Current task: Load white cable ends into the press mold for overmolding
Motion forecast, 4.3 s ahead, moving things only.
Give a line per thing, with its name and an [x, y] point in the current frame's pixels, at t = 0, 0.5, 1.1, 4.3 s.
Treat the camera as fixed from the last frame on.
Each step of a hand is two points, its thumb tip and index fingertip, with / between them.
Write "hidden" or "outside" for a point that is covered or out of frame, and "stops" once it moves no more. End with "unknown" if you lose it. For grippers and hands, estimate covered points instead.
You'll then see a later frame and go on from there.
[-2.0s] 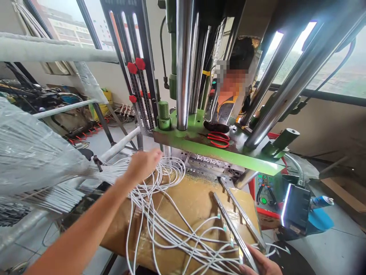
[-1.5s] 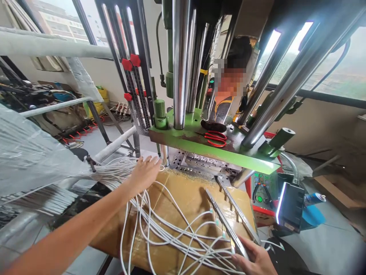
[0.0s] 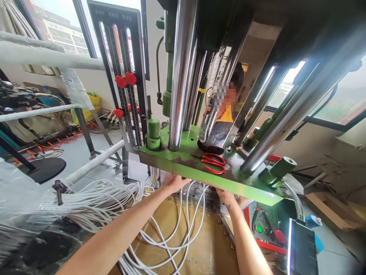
bunch of white cables: [186, 222] [186, 220] [186, 224] [179, 227]
left hand: [191, 177]/[188, 171] [189, 180]/[189, 182] [200, 184]/[199, 184] outside

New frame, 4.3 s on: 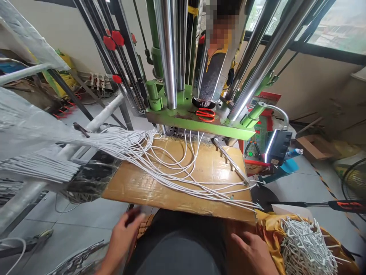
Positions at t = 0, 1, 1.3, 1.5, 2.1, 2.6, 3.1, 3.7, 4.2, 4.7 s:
metal connector fixture bar: [230, 160] [230, 160] [230, 160] [230, 160] [230, 160] [230, 160] [230, 160] [216, 153] [211, 165] [212, 167]
bunch of white cables: [197, 189] [195, 179] [198, 183] [199, 176] [190, 210] [181, 210] [185, 204] [184, 195] [187, 197] [186, 194]
left hand: [145, 208]/[142, 206] [207, 173]/[208, 177] [207, 176]/[208, 182] [211, 172]/[213, 175] [203, 205]/[207, 209] [193, 199]/[189, 215] [203, 189]/[206, 196] [202, 178]/[199, 184] [211, 187]/[217, 190] [212, 184]/[215, 187]
right hand: [233, 230]/[236, 232] [218, 173]/[216, 168] [224, 187]/[226, 186] [229, 173]/[225, 174] [217, 200]/[208, 196] [210, 198]/[206, 196] [207, 185]/[201, 168] [228, 164]/[224, 160] [216, 183]/[214, 171] [214, 185]/[214, 169]

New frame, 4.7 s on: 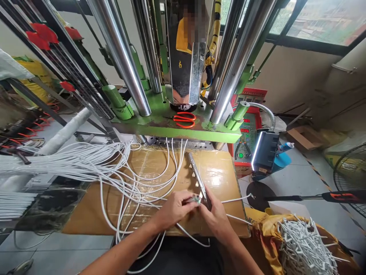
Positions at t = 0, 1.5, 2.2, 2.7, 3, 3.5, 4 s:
bunch of white cables: [172, 214] [171, 208] [171, 203] [171, 203] [171, 202] [171, 202] [177, 201]
left hand: [197, 202]/[201, 204] [193, 184]/[192, 191] [184, 182]/[194, 181] [184, 172]/[182, 165] [187, 172]/[192, 171] [188, 171]/[193, 171] [201, 189]/[209, 169]
right hand: [200, 203]/[200, 182] [198, 200]/[200, 182] [197, 200]/[200, 182] [198, 200]/[199, 183] [198, 201]/[200, 183] [197, 200]/[200, 182] [208, 196]/[205, 177]

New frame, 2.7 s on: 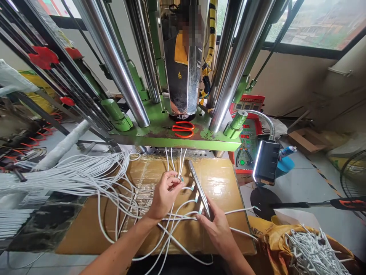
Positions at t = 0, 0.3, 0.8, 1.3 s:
bunch of white cables: [170, 218] [171, 216] [170, 216] [177, 215]
left hand: [184, 183]/[181, 176] [187, 182]/[192, 181] [188, 182]/[193, 182] [201, 200]/[209, 179]
right hand: [198, 213]/[200, 194] [199, 214]/[201, 194] [198, 213]/[201, 193] [209, 210]/[205, 188]

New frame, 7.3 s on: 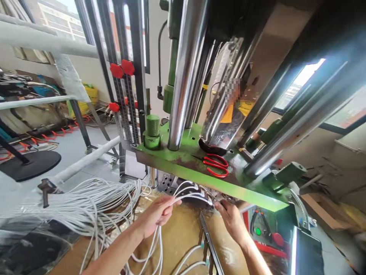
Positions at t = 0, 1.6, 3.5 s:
metal connector fixture bar: [210, 244] [217, 257] hidden
bunch of white cables: [167, 205] [117, 196] hidden
bunch of white cables: [188, 262] outside [182, 230]
left hand: [177, 198]/[180, 204] [127, 176]/[131, 171] [189, 179]/[187, 182]

